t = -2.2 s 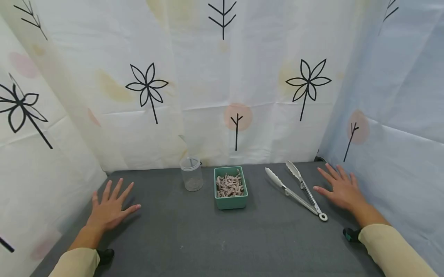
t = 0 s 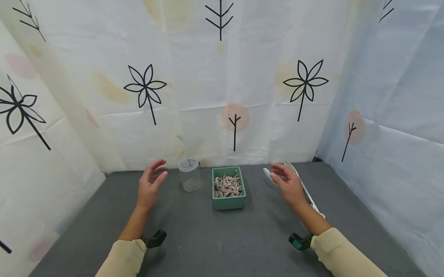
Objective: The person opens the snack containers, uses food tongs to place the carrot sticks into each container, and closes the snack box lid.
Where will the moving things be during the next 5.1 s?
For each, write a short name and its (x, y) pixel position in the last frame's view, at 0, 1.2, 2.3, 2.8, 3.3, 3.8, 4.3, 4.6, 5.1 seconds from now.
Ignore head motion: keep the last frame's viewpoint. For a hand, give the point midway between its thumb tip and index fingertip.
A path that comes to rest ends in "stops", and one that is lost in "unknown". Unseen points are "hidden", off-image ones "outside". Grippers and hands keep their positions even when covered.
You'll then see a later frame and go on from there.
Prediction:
clear plastic jar: (190, 176) (190, 176) (190, 179) (193, 181) (197, 183) (200, 185) stops
round clear plastic lid: (189, 165) (189, 165) (188, 167) (190, 168) (194, 169) (198, 171) stops
left hand: (161, 167) (182, 163) (186, 170) (189, 172) (193, 174) (197, 176) (197, 177) unknown
right hand: (271, 171) (238, 185) (237, 186) (237, 186) (238, 186) (238, 186) (238, 186) (238, 185) (229, 171)

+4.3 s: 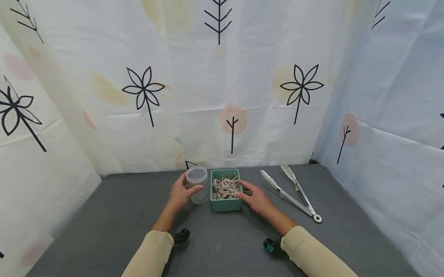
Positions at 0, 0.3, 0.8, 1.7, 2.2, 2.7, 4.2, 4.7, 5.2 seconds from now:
right hand: (236, 188) (236, 187) (227, 172) (194, 175) (191, 180) (190, 181) (194, 183) (193, 180) (194, 180)

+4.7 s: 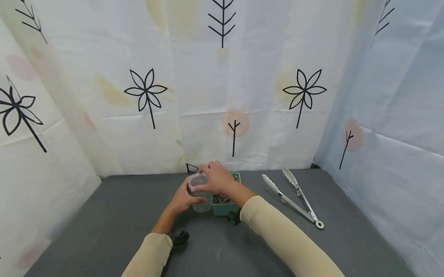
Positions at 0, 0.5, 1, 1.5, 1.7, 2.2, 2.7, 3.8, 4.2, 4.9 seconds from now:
round clear plastic lid: (198, 181) (199, 181) (199, 180) (199, 180) (199, 180) (200, 180) (199, 180) (199, 180) (199, 179) (203, 172)
right hand: (194, 183) (195, 183) (196, 182) (193, 183) (193, 181) (197, 179) (190, 178) (191, 176) (192, 178) (198, 174)

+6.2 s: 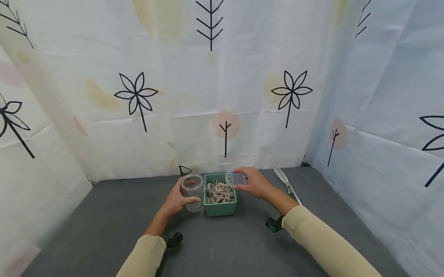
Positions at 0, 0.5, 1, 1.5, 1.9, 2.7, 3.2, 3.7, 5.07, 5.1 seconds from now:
round clear plastic lid: (236, 178) (247, 193) (252, 205) (254, 208) stops
white and steel food tongs: (288, 194) (288, 194) (288, 194) (288, 194) (288, 194) (288, 194) (288, 194) (286, 196) (282, 179) (282, 179)
right hand: (232, 181) (243, 195) (248, 208) (251, 212) (254, 210) (272, 195) (283, 196) (292, 204) (297, 178) (296, 177)

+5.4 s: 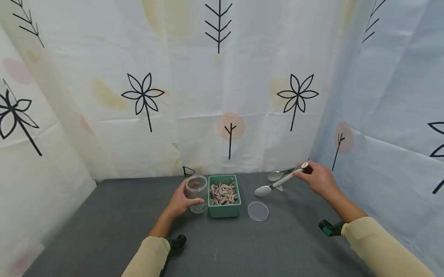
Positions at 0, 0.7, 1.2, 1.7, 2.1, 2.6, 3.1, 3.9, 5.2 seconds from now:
white and steel food tongs: (284, 177) (269, 161) (251, 162) (240, 175) (233, 180) (236, 180) (241, 175) (239, 178) (245, 168)
bunch of pale snack sticks: hidden hidden hidden hidden hidden hidden hidden (219, 190) (222, 177)
right hand: (295, 171) (281, 152) (263, 150) (248, 161) (236, 170) (234, 178) (239, 172) (237, 177) (243, 165)

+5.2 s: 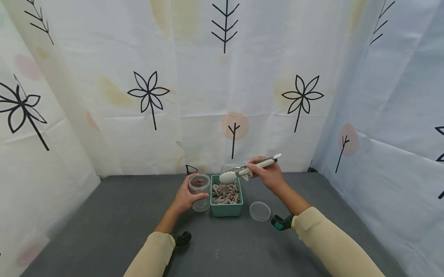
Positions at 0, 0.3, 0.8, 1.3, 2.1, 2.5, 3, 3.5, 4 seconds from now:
white and steel food tongs: (249, 168) (250, 163) (241, 156) (225, 160) (227, 160) (239, 159) (247, 168) (241, 179) (238, 179)
bunch of pale snack sticks: (225, 176) (224, 171) (214, 164) (200, 172) (201, 205) stops
right hand: (247, 165) (247, 160) (238, 152) (222, 158) (226, 158) (238, 156) (246, 167) (240, 177) (237, 175)

